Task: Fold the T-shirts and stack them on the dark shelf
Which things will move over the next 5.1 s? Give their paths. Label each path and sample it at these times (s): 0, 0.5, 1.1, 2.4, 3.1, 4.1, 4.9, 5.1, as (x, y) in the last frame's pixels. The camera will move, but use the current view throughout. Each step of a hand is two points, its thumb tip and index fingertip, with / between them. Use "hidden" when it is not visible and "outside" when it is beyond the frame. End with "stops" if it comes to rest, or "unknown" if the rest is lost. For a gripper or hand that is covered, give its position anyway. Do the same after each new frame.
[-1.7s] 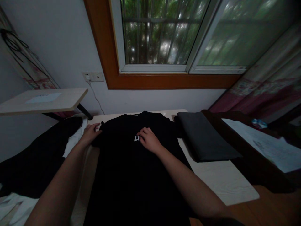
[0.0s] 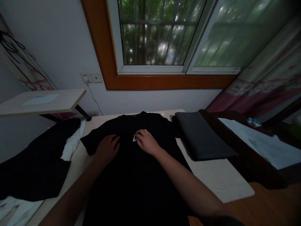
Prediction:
black T-shirt with white "LIFE" print: (136, 168) (133, 168) (133, 165) (132, 162) (133, 166) (134, 167) (132, 172) (133, 179)
left hand: (118, 144)/(120, 138) (108, 143)/(111, 135) (119, 127)/(120, 124) (115, 123)/(117, 121) (111, 135)/(114, 129) (97, 153)/(98, 146) (81, 169)/(93, 159) (85, 175)/(94, 171)
right hand: (137, 140)/(133, 137) (135, 141)/(131, 135) (135, 125)/(135, 123) (144, 124)/(142, 120) (150, 135)/(146, 130) (168, 141)/(160, 135) (172, 147)/(162, 142) (179, 157)/(165, 152)

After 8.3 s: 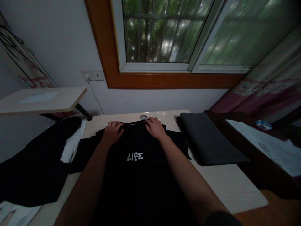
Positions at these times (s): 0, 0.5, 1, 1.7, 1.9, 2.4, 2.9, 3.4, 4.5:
left hand: (123, 130)/(123, 125) (123, 130)/(123, 126) (122, 130)/(123, 125) (121, 129)/(122, 126) (121, 129)/(122, 126) (120, 128)/(121, 124) (119, 128)/(120, 124) (118, 128)/(118, 129) (116, 131)/(115, 125)

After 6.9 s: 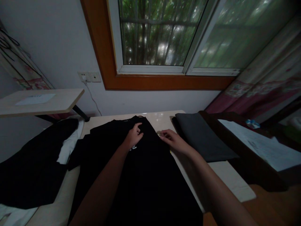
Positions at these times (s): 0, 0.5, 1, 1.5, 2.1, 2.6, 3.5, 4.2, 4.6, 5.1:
left hand: (142, 134)/(142, 124) (140, 133)/(140, 121) (139, 136)/(147, 133) (138, 135)/(144, 132) (140, 134)/(144, 130) (138, 134)/(143, 130) (140, 132)/(140, 128) (132, 138)/(135, 130) (113, 145)/(115, 135) (112, 142)/(112, 133)
right hand: (163, 138)/(160, 135) (167, 148)/(160, 142) (166, 146)/(163, 145) (164, 145)/(163, 146) (146, 132)/(144, 126) (150, 126)/(149, 120) (142, 139)/(142, 129) unknown

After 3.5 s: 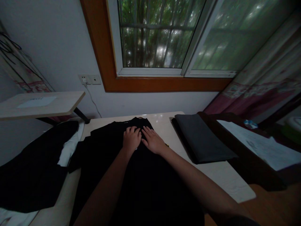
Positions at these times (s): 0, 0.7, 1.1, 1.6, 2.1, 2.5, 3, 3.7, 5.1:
black T-shirt with white "LIFE" print: (132, 175) (132, 175) (132, 175) (132, 175) (132, 175) (132, 177) (132, 177) (138, 175) (138, 175)
left hand: (140, 133)/(140, 129) (133, 140)/(135, 132) (114, 146)/(115, 137) (113, 144)/(112, 135) (106, 135)/(105, 128) (102, 136)/(101, 130) (93, 137)/(95, 132) (91, 139)/(91, 132) (87, 136)/(80, 124)

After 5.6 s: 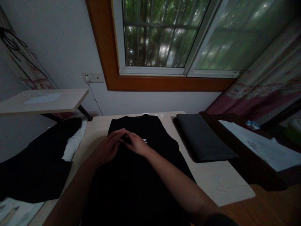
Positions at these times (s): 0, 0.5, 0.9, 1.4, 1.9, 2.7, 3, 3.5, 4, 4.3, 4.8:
left hand: (117, 144)/(125, 133) (97, 150)/(104, 137) (107, 153)/(107, 143) (103, 152)/(109, 143) (102, 151)/(104, 152) (118, 142)/(120, 134) (115, 131)/(117, 124) (113, 126)/(114, 120) (112, 125)/(109, 121) (111, 126)/(109, 125) (111, 126)/(114, 124)
right hand: (126, 144)/(122, 130) (124, 141)/(122, 138) (130, 134)/(129, 133) (130, 135)/(129, 132) (130, 137)/(128, 135) (130, 138)/(127, 134) (129, 138)/(126, 134) (130, 139)/(126, 135) (145, 127)/(141, 124) (156, 125)/(155, 120) (155, 124)/(156, 119)

